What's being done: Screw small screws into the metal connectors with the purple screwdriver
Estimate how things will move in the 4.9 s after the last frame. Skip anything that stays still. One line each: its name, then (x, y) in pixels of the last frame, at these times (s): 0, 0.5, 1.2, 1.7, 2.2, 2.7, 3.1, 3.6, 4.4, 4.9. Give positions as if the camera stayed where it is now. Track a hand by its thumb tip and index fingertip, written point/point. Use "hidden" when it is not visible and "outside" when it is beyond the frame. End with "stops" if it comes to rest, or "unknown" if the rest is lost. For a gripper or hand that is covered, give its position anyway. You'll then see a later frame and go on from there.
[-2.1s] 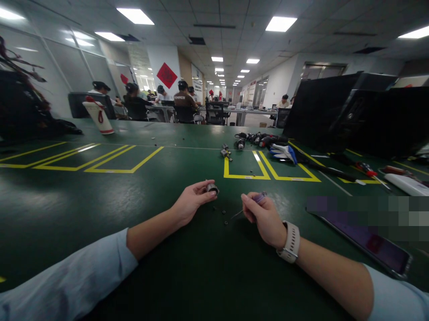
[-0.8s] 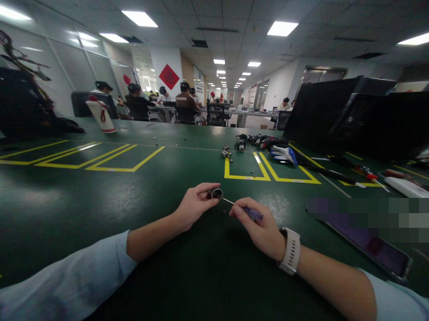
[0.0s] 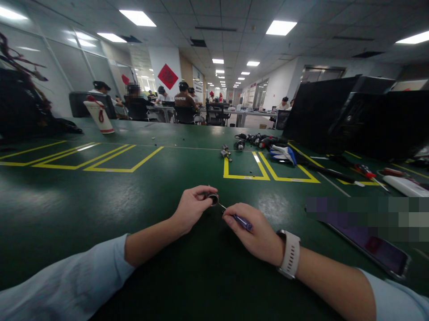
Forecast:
purple screwdriver: (237, 218) (248, 205) (246, 206) (258, 226) (254, 238) (248, 243) (238, 194) (226, 194) (230, 193) (234, 192)
round metal connector: (212, 200) (218, 243) (215, 215) (214, 218) (212, 225) (211, 225) (193, 191) (199, 198) (204, 201) (207, 202)
left hand: (216, 200)/(218, 191) (218, 246)/(233, 239) (217, 221)/(218, 202) (220, 223)/(220, 206) (217, 222)/(222, 212) (215, 221)/(221, 211) (197, 189)/(198, 182) (202, 197)/(202, 188) (208, 199)/(208, 191) (211, 201)/(211, 192)
right hand: (229, 221)/(223, 223) (240, 197)/(241, 212) (244, 191)/(247, 206) (243, 226)/(244, 241) (238, 238)/(237, 248) (233, 247)/(233, 254) (232, 187)/(231, 197) (220, 187)/(220, 197) (218, 191)/(219, 202) (223, 188)/(223, 200)

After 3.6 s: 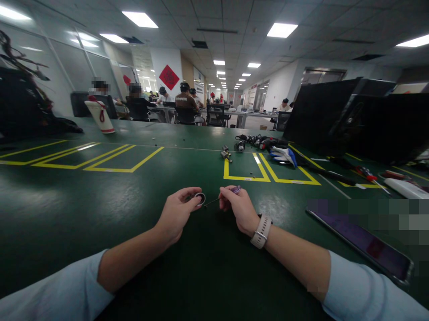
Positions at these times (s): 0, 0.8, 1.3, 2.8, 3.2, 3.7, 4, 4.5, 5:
purple screwdriver: (227, 195) (230, 194) (234, 193) (227, 212) (224, 220) (223, 229) (223, 234) (223, 231) (223, 229)
round metal connector: (199, 199) (204, 202) (207, 203) (205, 200) (204, 203) stops
left hand: (202, 198)/(202, 189) (208, 200)/(208, 192) (211, 202)/(211, 193) (205, 201)/(206, 190) (205, 203)/(211, 191) (203, 205)/(212, 193) (205, 205)/(213, 193) stops
right hand: (220, 189)/(220, 199) (218, 192)/(219, 203) (223, 189)/(223, 202) (214, 211)/(215, 220) (212, 220)/(211, 225) (210, 228)/(210, 231) (210, 232)/(212, 235) (211, 230)/(211, 233) (212, 225)/(211, 229)

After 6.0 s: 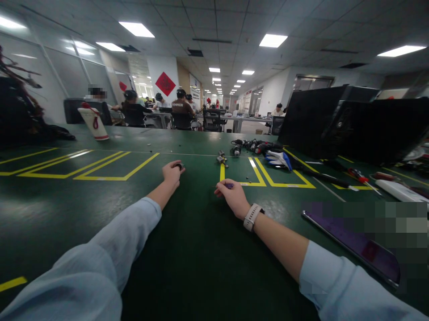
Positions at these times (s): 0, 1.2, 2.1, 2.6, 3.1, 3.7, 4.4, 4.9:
purple screwdriver: (227, 185) (213, 169) (203, 169) stops
round metal connector: (180, 168) (189, 168) (190, 171) stops
left hand: (181, 167)/(182, 161) (198, 172)/(195, 168) (199, 172)/(194, 174) stops
right hand: (217, 185)/(217, 188) (214, 163)/(210, 167) (206, 166)/(202, 170) stops

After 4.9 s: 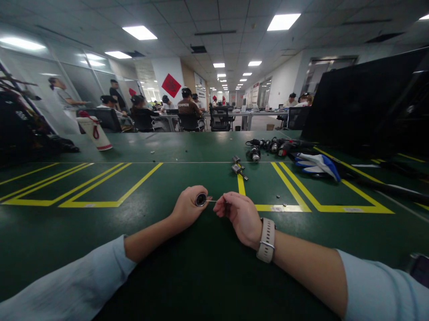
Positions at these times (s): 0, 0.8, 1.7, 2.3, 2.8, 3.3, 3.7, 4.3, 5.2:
purple screwdriver: (219, 202) (220, 203) (227, 207) (218, 202) (219, 203) (222, 201) (220, 202) (221, 202) (227, 208)
left hand: (209, 198)/(205, 202) (211, 199)/(204, 203) (211, 201)/(207, 203) (210, 199)/(206, 202) (210, 201)/(206, 204) (211, 201)/(206, 203) (210, 202)/(206, 204) (212, 203)/(207, 204) (212, 207)/(210, 207)
right hand: (224, 195)/(220, 203) (225, 195)/(221, 204) (219, 199)/(212, 210) (223, 194)/(219, 202) (223, 195)/(219, 204) (225, 192)/(221, 200) (224, 195)/(219, 203) (224, 195)/(219, 204) (221, 199)/(218, 214)

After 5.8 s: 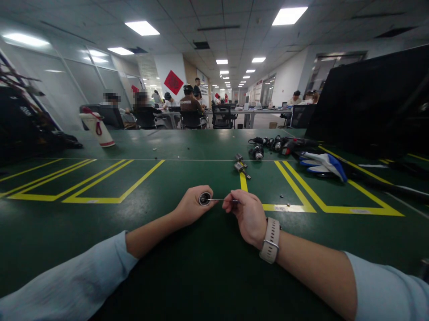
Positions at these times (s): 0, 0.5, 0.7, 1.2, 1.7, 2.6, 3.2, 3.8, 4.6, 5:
purple screwdriver: (228, 201) (227, 200) (229, 199) (249, 174) (253, 173) (253, 177) (245, 181) (246, 181) (242, 184) (271, 162)
round metal connector: (204, 199) (205, 199) (206, 199) (220, 186) (244, 203) (250, 207) (227, 179) (227, 180) (236, 184) (266, 160)
left hand: (216, 202)/(210, 203) (217, 202)/(211, 203) (220, 204)/(211, 203) (227, 193)/(226, 181) (255, 214)/(251, 204) (253, 212)/(251, 210) (236, 179)/(235, 182) (236, 177)/(236, 183) (231, 174)/(235, 177) (227, 164)/(226, 164)
right hand: (231, 192)/(227, 200) (230, 191)/(227, 199) (232, 189)/(231, 198) (241, 171)/(241, 170) (254, 166)/(251, 168) (243, 174)/(241, 177) (236, 182)/(234, 181) (235, 181)/(234, 182) (232, 190)/(229, 183) (263, 164)/(263, 157)

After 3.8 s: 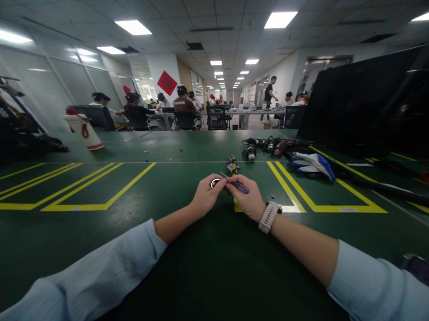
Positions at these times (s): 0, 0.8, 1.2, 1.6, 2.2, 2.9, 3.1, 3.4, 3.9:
purple screwdriver: (236, 184) (232, 187) (261, 164) (256, 173) (254, 177) (238, 188) (241, 185) (234, 190) (234, 191)
round metal connector: (216, 184) (224, 187) (256, 162) hidden hidden (248, 172) stops
round metal connector: (233, 167) (233, 167) (233, 167) (231, 167) (220, 172) (206, 196) (210, 201) (209, 205) (200, 191)
left hand: (226, 179)/(226, 185) (221, 177)/(226, 179) (218, 166)/(218, 166) (237, 167)/(229, 167) (226, 182)/(220, 174) (214, 203)/(214, 195) (214, 206)/(215, 200) (209, 206)/(221, 210) (208, 197)/(209, 191)
right hand: (225, 184)/(224, 185) (222, 193)/(219, 186) (254, 166)/(254, 159) (257, 176)/(254, 170) (249, 176)/(254, 177) (240, 175)/(239, 189) (232, 179)/(232, 188) (226, 185)/(226, 194) (225, 189)/(221, 189)

